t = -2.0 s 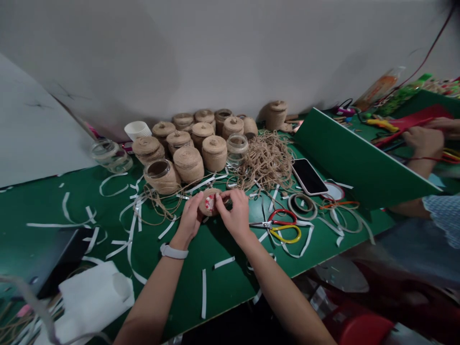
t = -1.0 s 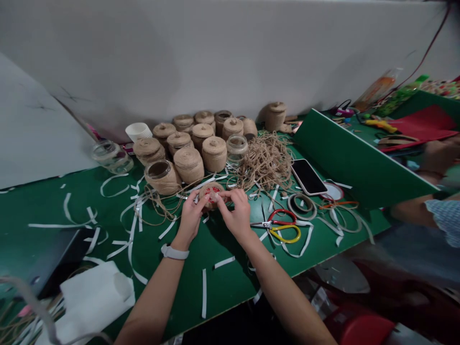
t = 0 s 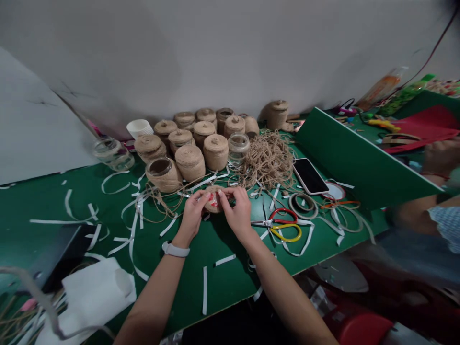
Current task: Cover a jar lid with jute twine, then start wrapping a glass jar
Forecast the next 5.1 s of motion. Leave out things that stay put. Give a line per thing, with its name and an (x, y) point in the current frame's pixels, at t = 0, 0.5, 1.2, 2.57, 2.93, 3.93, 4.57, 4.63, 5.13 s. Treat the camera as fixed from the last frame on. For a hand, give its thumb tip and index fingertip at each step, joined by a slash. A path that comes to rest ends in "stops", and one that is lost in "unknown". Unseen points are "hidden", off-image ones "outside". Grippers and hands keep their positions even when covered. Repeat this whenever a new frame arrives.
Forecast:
jute-covered jar lid: (213, 199) (214, 198) (211, 196) (209, 208) (222, 200) (213, 204) (210, 199) stops
left hand: (212, 193)/(211, 195) (213, 194)/(212, 195) (209, 191)/(206, 191) (216, 205)/(220, 202) (220, 209)/(225, 200) (214, 208)/(221, 205) (210, 197)/(208, 194) (207, 195)/(206, 194) (202, 192)/(203, 194)
right hand: (221, 192)/(221, 195) (221, 192)/(221, 194) (221, 193)/(222, 194) (192, 240)/(191, 213) (226, 207)/(224, 191) (189, 255)/(190, 237) (225, 201)/(227, 191) (222, 199)/(224, 193) (217, 198)/(218, 197)

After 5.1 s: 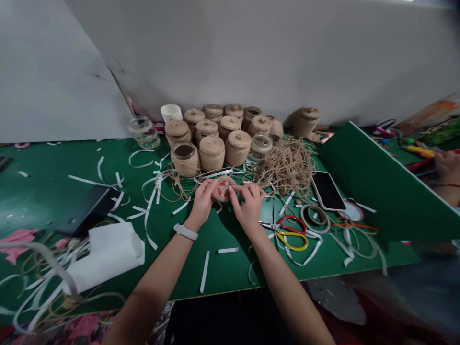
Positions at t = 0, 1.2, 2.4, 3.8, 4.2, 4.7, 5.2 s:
left hand: (219, 180)/(218, 183) (224, 184)/(222, 185) (223, 184)/(218, 184) (228, 187)/(224, 181) (230, 187)/(230, 182) (229, 186)/(230, 182) (229, 189)/(229, 186)

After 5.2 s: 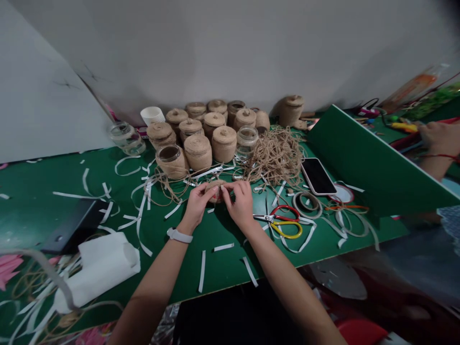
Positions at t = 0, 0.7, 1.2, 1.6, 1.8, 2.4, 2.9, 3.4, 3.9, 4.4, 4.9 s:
left hand: (218, 187)/(218, 185) (215, 184)/(211, 182) (216, 185)/(212, 184) (218, 186)/(215, 182) (218, 186)/(214, 183) (219, 188)/(214, 183) (213, 184)/(209, 181) (218, 186)/(214, 182) (219, 187)/(217, 183) (218, 188)/(216, 186) (220, 190)/(217, 187)

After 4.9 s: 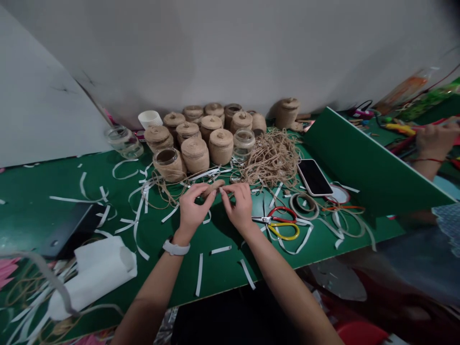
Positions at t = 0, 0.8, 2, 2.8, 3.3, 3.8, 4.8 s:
jute-covered jar lid: (213, 188) (216, 195) stops

